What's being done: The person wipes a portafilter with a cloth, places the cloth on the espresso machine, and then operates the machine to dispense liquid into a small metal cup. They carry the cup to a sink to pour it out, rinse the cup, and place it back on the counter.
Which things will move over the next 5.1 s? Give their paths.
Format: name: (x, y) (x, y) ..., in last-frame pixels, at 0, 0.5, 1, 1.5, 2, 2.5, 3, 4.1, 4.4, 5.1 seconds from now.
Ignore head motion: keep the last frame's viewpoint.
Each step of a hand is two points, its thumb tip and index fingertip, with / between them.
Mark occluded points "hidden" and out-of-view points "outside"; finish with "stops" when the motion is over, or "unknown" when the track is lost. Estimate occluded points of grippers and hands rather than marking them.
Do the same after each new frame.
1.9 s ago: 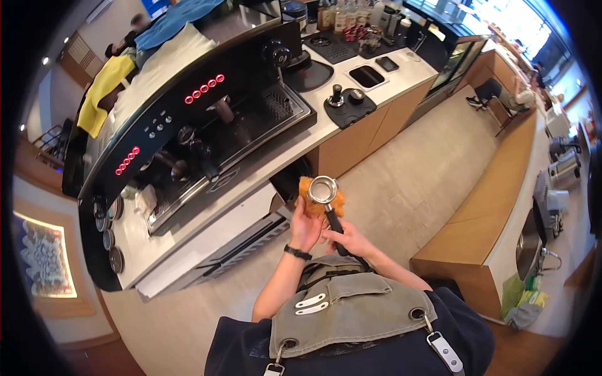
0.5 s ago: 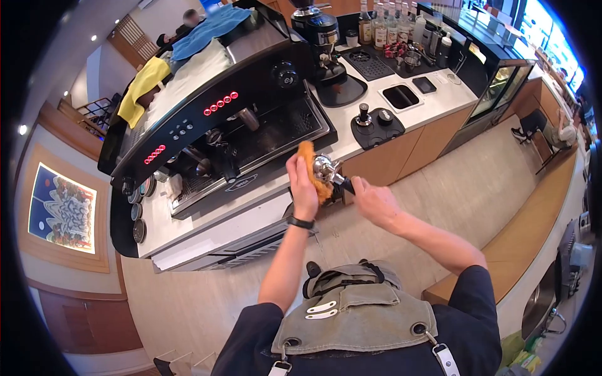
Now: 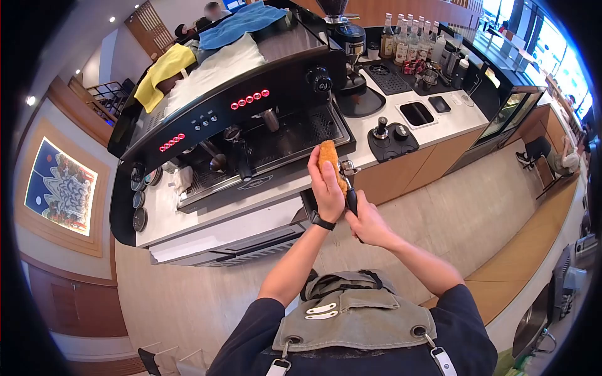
orange cloth: (330, 162) (321, 168) (321, 175) (314, 180) (306, 175) (318, 198) (319, 184) (313, 193) (311, 200) (238, 232)
portafilter with black handle: (348, 182) (343, 176) (338, 192) (339, 189) (334, 186) (334, 208) (341, 188) (329, 201) (308, 206) (260, 164)
left hand: (322, 162)/(318, 148) (311, 167)/(305, 151) (321, 183)/(307, 160) (310, 180)/(301, 161) (306, 183)/(293, 163) (311, 203)/(306, 181) (324, 194)/(308, 164) (312, 191)/(320, 187) (302, 205)/(311, 199) (221, 229)/(235, 218)
right hand: (350, 211)/(356, 201) (348, 205)/(353, 197) (340, 219)/(343, 212) (343, 215)/(349, 204) (333, 219)/(338, 207) (332, 236)/(336, 231) (346, 216)/(355, 204) (334, 228)/(334, 225) (326, 233)/(322, 233) (266, 185)/(272, 179)

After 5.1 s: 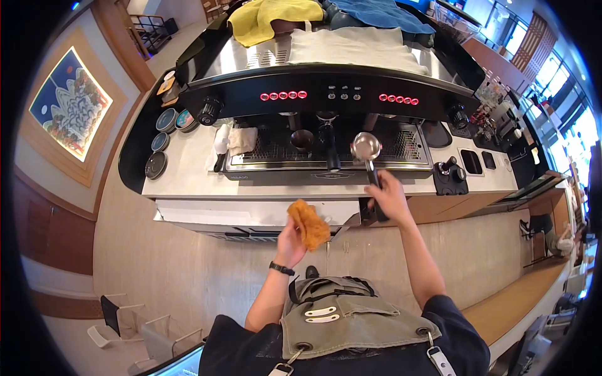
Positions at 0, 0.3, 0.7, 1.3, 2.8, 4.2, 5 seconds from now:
orange cloth: (309, 225) (282, 228) (266, 204) (289, 183) (280, 181) (292, 215) (373, 220)
portafilter with black handle: (370, 164) (357, 133) (352, 131) (350, 139) stops
portafilter with black handle: (329, 139) (329, 139) (329, 139) (329, 135) (318, 133) (317, 141) (317, 141)
small metal cup: (302, 141) (302, 141) (302, 141) (302, 141) (278, 152) (294, 180) (391, 174)
left hand: (291, 216)/(307, 208) (270, 225)/(280, 213) (254, 192)/(259, 182) (301, 157)/(282, 147) (287, 159)/(266, 153) (304, 192)/(284, 178) (383, 195)/(371, 185)
right hand: (367, 187)/(371, 182) (352, 149)/(362, 146) (346, 140)/(358, 133) (322, 145)/(335, 140) (308, 141)/(324, 132) (338, 182)/(344, 175) (399, 189)/(395, 192)

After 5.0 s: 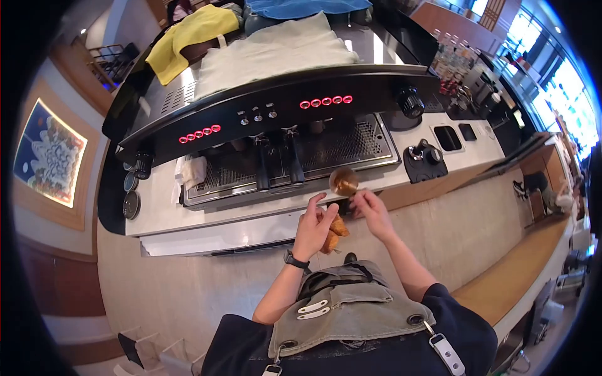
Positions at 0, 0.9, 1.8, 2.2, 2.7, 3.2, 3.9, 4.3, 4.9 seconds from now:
orange cloth: (333, 233) (345, 208) (373, 137) (364, 135) (367, 133) (367, 133) (367, 133) (364, 130) (300, 148)
small metal cup: (343, 181) (328, 137) (328, 137) (328, 137) (328, 137) (329, 212) hidden hidden (282, 223)
left hand: (335, 209)/(324, 197) (340, 199)/(333, 194) (363, 212)/(359, 203) (304, 165)/(294, 156) (302, 151)/(285, 148) (265, 240)/(258, 231) (291, 193)/(279, 181) (304, 149)/(289, 150) (294, 154)/(281, 157)
right hand: (355, 196)/(353, 200) (366, 192)/(358, 182) (386, 125)/(393, 115) (361, 133)/(363, 116) (340, 147)/(342, 149) (340, 219)/(342, 222) (326, 205)/(330, 199) (357, 141)/(359, 122) (291, 159)/(281, 137)

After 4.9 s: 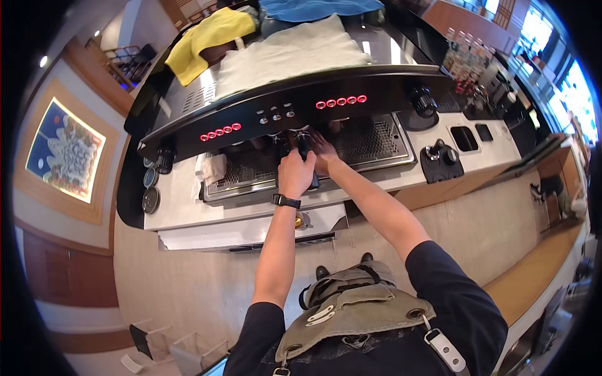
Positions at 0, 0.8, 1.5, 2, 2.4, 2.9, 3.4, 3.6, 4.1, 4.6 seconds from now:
orange cloth: (318, 147) (322, 146) (387, 127) (341, 164) (373, 157) (407, 149) (333, 196) (301, 162) (265, 169) (280, 154)
portafilter with black handle: (304, 146) (303, 145) (313, 145) (314, 145) (317, 144) (320, 147) stops
portafilter with black handle: (280, 150) (280, 150) (280, 150) (280, 150) (280, 150) (280, 150) (275, 149) (257, 164) (204, 223) (197, 236)
left hand: (312, 152)/(299, 155) (312, 151)/(300, 155) (322, 150)/(309, 153) (323, 150)/(309, 151) (325, 145)/(311, 146) (320, 147)/(305, 150) (280, 156)/(267, 154) (262, 180)/(257, 180) (212, 237)/(210, 237) (203, 249)/(202, 249)
right hand: (309, 158)/(299, 136) (316, 162)/(314, 141) (386, 137)/(386, 122) (355, 181)/(347, 165) unknown

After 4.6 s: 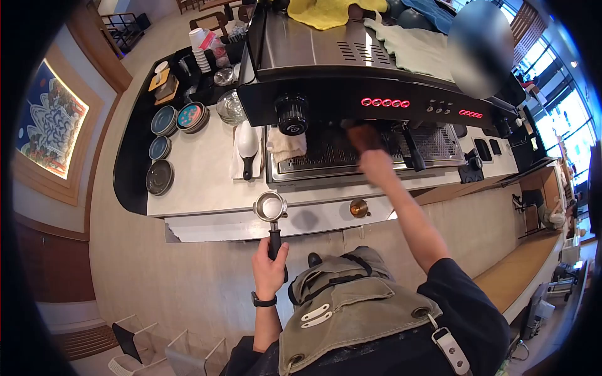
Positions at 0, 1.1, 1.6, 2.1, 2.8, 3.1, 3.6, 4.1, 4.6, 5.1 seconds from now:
orange cloth: (365, 139) (343, 145) (383, 140) (391, 162) (460, 218) (473, 205) (473, 205) (474, 208) (445, 130) (454, 149)
portafilter with black handle: (412, 145) (412, 145) (412, 145) (412, 145) (412, 145) (412, 145) (412, 145) (400, 135) (405, 143) (405, 143)
portafilter with black handle: (274, 227) (294, 229) (306, 223) (327, 208) (375, 137) (372, 135) (381, 144) stops
left hand: (286, 244)/(278, 243) (304, 248)/(294, 246) (314, 244)/(302, 242) (336, 230)/(324, 228) (385, 145)/(364, 141) (381, 140)/(363, 136) (419, 141)/(403, 138) (408, 138)/(390, 130) (377, 209)/(365, 207) (374, 208)/(349, 199)
right hand: (361, 165)/(362, 150) (342, 165)/(337, 150) (373, 151)/(374, 136) (387, 177)/(382, 163) (471, 217)/(462, 209) (483, 203)/(475, 196) (483, 203)/(476, 196) (484, 205)/(477, 197) (442, 139)/(441, 129) (453, 157)/(453, 148)

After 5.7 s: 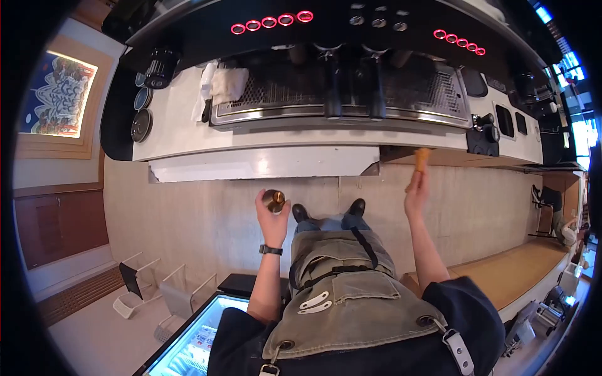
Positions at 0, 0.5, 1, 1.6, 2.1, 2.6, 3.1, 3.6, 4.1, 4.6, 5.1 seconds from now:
orange cloth: (422, 160) (279, 163) (155, 172) (329, 157) (423, 178) (361, 137) (200, 141) (143, 156) (232, 141) (353, 162) (164, 172)
small metal cup: (273, 200) (192, 238) (165, 258) (191, 224) (238, 229) (221, 229) (166, 235) (155, 246) (173, 233) (188, 242) (178, 247)
left hand: (288, 203)/(265, 190) (198, 240)/(183, 228) (168, 256)/(157, 250) (200, 232)/(186, 212) (249, 239)/(235, 215) (230, 236)/(216, 217) (169, 239)/(159, 226) (157, 247)/(149, 239) (174, 239)/(168, 223) (188, 249)/(183, 232) (180, 250)/(174, 236)
right hand: (411, 170)/(416, 157) (254, 163)/(274, 147) (145, 191)/(150, 170) (309, 166)/(318, 148) (424, 181)/(428, 173) (344, 135)/(347, 130) (196, 151)/(193, 139) (146, 167)/(137, 158) (236, 152)/(224, 141) (339, 154)/(347, 147) (166, 185)/(161, 174)

